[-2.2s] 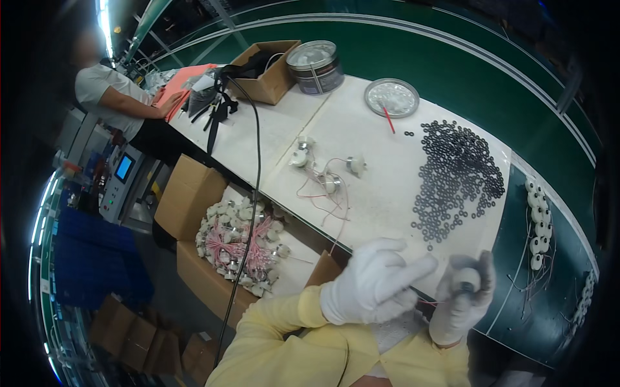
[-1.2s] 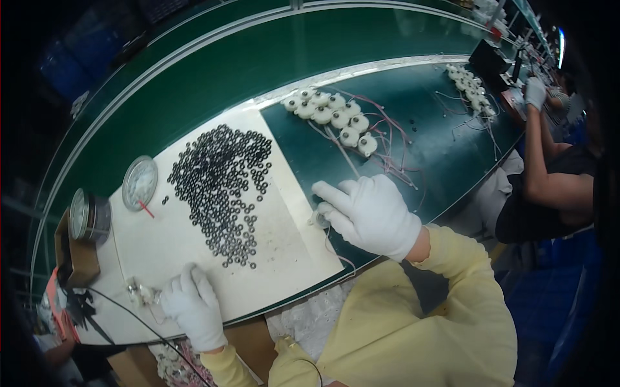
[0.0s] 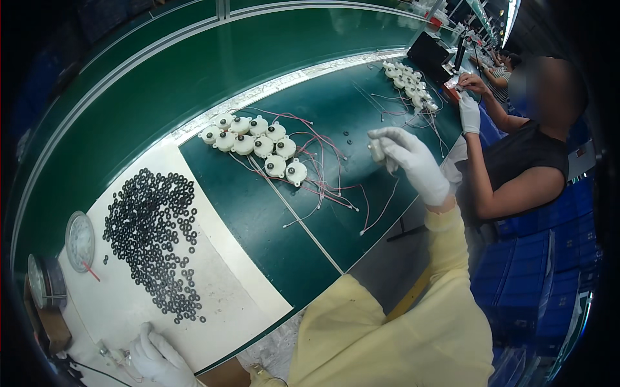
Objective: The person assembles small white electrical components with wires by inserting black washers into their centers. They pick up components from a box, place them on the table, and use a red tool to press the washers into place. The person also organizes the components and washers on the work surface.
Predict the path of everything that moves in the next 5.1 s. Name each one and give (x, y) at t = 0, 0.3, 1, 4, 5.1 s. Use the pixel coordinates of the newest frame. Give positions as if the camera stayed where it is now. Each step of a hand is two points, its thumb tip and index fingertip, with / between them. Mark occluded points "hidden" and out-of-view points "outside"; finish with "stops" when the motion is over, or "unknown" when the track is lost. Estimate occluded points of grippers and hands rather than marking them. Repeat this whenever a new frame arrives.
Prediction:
white motor with wires: (379, 150) (362, 141) (357, 141) hidden hidden
left hand: (151, 336)/(144, 327) (148, 331)/(147, 326) (147, 331)/(147, 326) (166, 328)/(151, 323) (156, 339)/(145, 326)
right hand: (383, 144)/(369, 136) (363, 138)/(356, 130) (355, 139)/(351, 132) unknown

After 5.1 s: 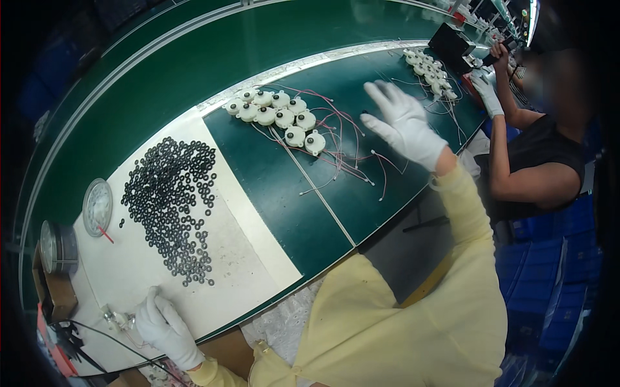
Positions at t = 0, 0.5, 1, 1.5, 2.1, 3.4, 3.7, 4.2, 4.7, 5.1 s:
white motor with wires: hidden (357, 134) (325, 128) stops
white motor with wires: hidden hidden hidden (117, 328) (420, 124) (383, 109) (381, 110) (375, 109) (382, 118) (374, 134)
left hand: (162, 304)/(153, 291) (163, 305)/(154, 293) (163, 303)/(154, 292) (135, 358)/(113, 339) (134, 318)/(118, 309) (138, 328)/(124, 318) (140, 330)/(126, 325) (136, 325)/(123, 315) (132, 320)/(122, 306) (133, 322)/(123, 307)
right hand: (363, 120)/(372, 82) (357, 139)/(351, 123) (347, 124)/(328, 100) (156, 361)/(142, 360) (419, 120)/(382, 108) (383, 111)/(374, 100) (383, 113)/(373, 100) (378, 112)/(369, 106) (386, 120)/(375, 116) (376, 133)/(370, 129)

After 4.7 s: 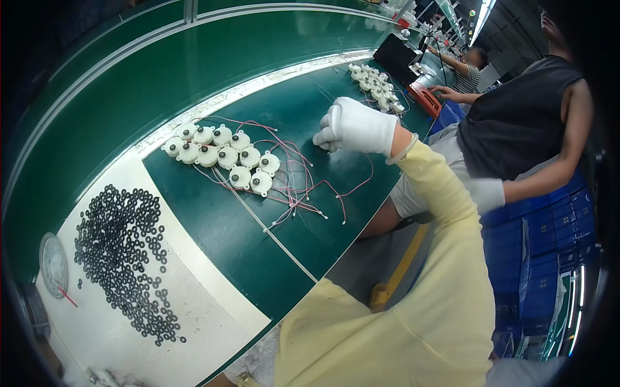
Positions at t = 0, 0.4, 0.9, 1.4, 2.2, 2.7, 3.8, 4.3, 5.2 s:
white motor with wires: (328, 141) (322, 160) (328, 156) (313, 143) (267, 140) stops
white motor with wires: hidden hidden hidden hidden outside outside (227, 292) (223, 297) (216, 306)
white motor with wires: hidden hidden hidden hidden (107, 379) hidden hidden hidden (132, 367)
left hand: (119, 386)/(105, 372) outside/(106, 372) (120, 386)/(110, 373) (124, 386)/(107, 376) outside outside (133, 369)/(115, 365) (132, 359)/(120, 362) (134, 359)/(125, 361)
right hand: (334, 143)/(322, 139) (324, 159)/(317, 155) (347, 144)/(347, 129) (314, 138)/(308, 128) (275, 121)/(280, 89) outside (237, 296)/(215, 283) (306, 298)/(293, 292) (217, 309)/(204, 299)

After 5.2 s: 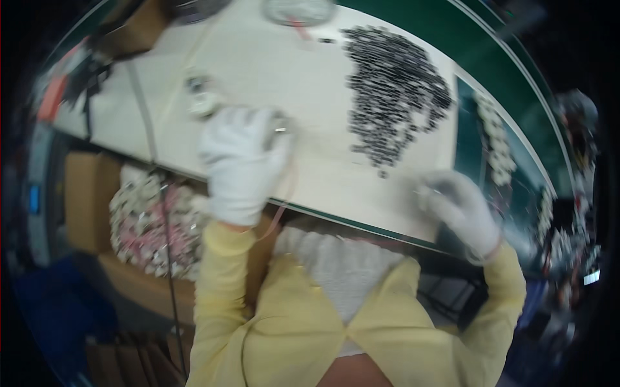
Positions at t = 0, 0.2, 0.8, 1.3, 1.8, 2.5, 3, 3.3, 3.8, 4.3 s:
white motor with wires: (426, 196) (419, 193) (390, 183) (405, 209) (446, 199) (514, 218) (534, 164) (518, 151) hidden hidden
white motor with wires: (277, 129) (276, 131) (274, 134) (270, 132) (265, 133) (254, 134) (251, 132) (251, 131) (288, 181) (465, 195)
black washer: hidden (382, 177) (382, 177) (408, 189) (429, 200) (489, 220) hidden hidden hidden hidden
left hand: (282, 129)/(276, 118) (284, 125)/(277, 115) (283, 129)/(275, 116) (278, 129)/(271, 115) (274, 131)/(269, 118) (262, 129)/(257, 118) (259, 128)/(255, 117) (258, 130)/(254, 113) (285, 150)/(312, 121) (268, 70)/(243, 35)
right hand: (428, 198)/(422, 183) (423, 196)/(413, 179) (394, 195)/(394, 173) (401, 223)/(411, 212) (441, 194)/(442, 185) (484, 222)/(483, 213) (512, 160)/(509, 151) (506, 154)/(495, 138) (548, 128)/(542, 110) (451, 124)/(412, 180)

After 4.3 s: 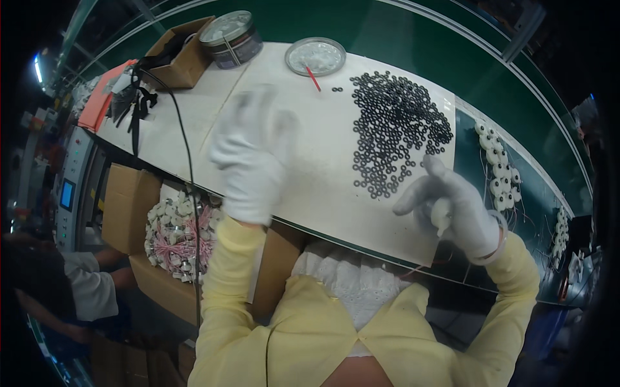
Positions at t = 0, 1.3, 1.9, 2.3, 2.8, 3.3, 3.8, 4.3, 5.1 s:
white motor with wires: (442, 213) (413, 174) (422, 196) (423, 193) (432, 202) (444, 217) (441, 216) (455, 224) (433, 242)
left hand: (288, 118)/(268, 90) (296, 172)/(290, 156) (288, 168)/(286, 155) (290, 165)/(285, 153) (286, 166)/(283, 154) (285, 166)/(281, 154) (285, 168)/(282, 157) (288, 168)/(286, 156) (289, 168)/(287, 155)
right hand: (429, 153)/(402, 205) (420, 181)/(415, 165) (431, 203)/(424, 193) (427, 198)/(421, 190) (435, 204)/(429, 196) (456, 252)/(459, 235) (424, 221)/(439, 196) (449, 223)/(446, 207) (433, 242)/(431, 229)

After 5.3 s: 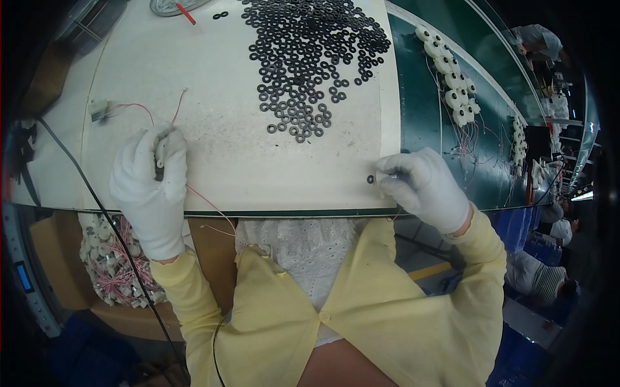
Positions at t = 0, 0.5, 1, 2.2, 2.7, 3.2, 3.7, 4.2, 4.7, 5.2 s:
white motor with wires: (387, 178) (394, 156) (402, 148) (491, 145) (481, 102) (473, 96) (469, 99) (469, 99) hidden hidden
white motor with wires: (167, 148) (166, 148) (164, 152) (151, 161) (147, 161) (143, 158) (143, 158) (215, 146) (314, 139) (399, 142)
black washer: (371, 179) (386, 151) hidden hidden hidden hidden hidden hidden hidden hidden
left hand: (174, 143)/(164, 127) (175, 140)/(164, 129) (169, 144)/(162, 132) (156, 158)/(150, 141) (150, 155)/(145, 144) (147, 154)/(142, 142) (148, 149)/(140, 142) (170, 135)/(160, 108) (222, 223)/(229, 141) (109, 93)/(99, 95)
right hand: (380, 187)/(381, 168) (388, 164)/(396, 144) (395, 156)/(403, 137) (491, 158)/(485, 148) (483, 111)/(477, 106) (468, 84)/(462, 75) (459, 76)/(455, 78) (486, 75)/(483, 66) (310, 256)/(266, 226) (406, 146)/(388, 122)

